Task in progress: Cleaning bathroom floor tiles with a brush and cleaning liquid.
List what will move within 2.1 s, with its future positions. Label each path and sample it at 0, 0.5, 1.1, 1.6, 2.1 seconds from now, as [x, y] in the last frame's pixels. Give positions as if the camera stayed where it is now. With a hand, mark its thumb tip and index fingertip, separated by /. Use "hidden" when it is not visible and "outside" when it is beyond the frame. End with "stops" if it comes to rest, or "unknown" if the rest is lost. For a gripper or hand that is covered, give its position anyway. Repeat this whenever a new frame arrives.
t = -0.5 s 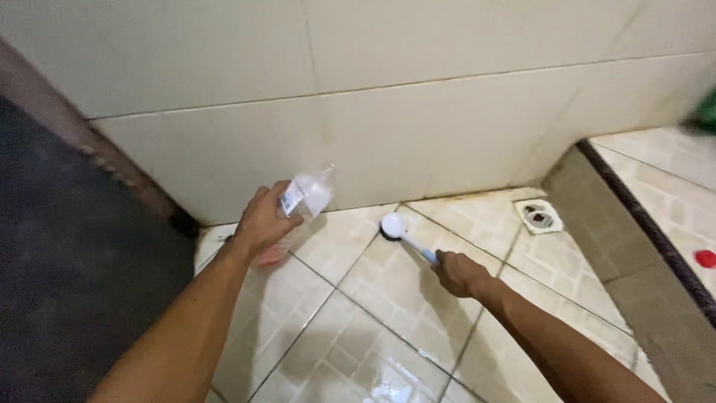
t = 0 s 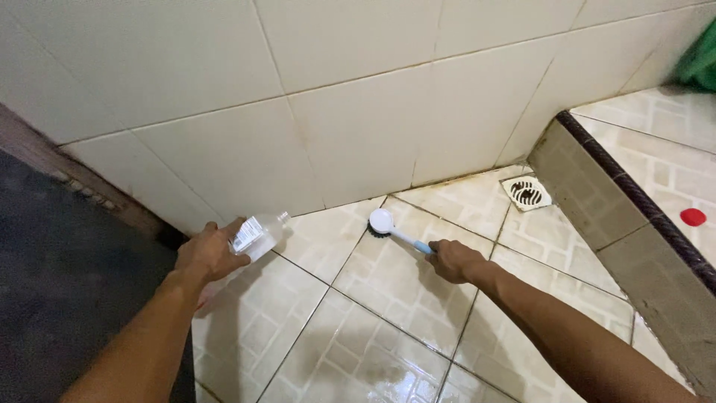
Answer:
left hand: [247, 260]/[242, 219] [262, 258]/[257, 221] [258, 264]/[248, 233] [261, 266]/[256, 238] [262, 267]/[256, 240]

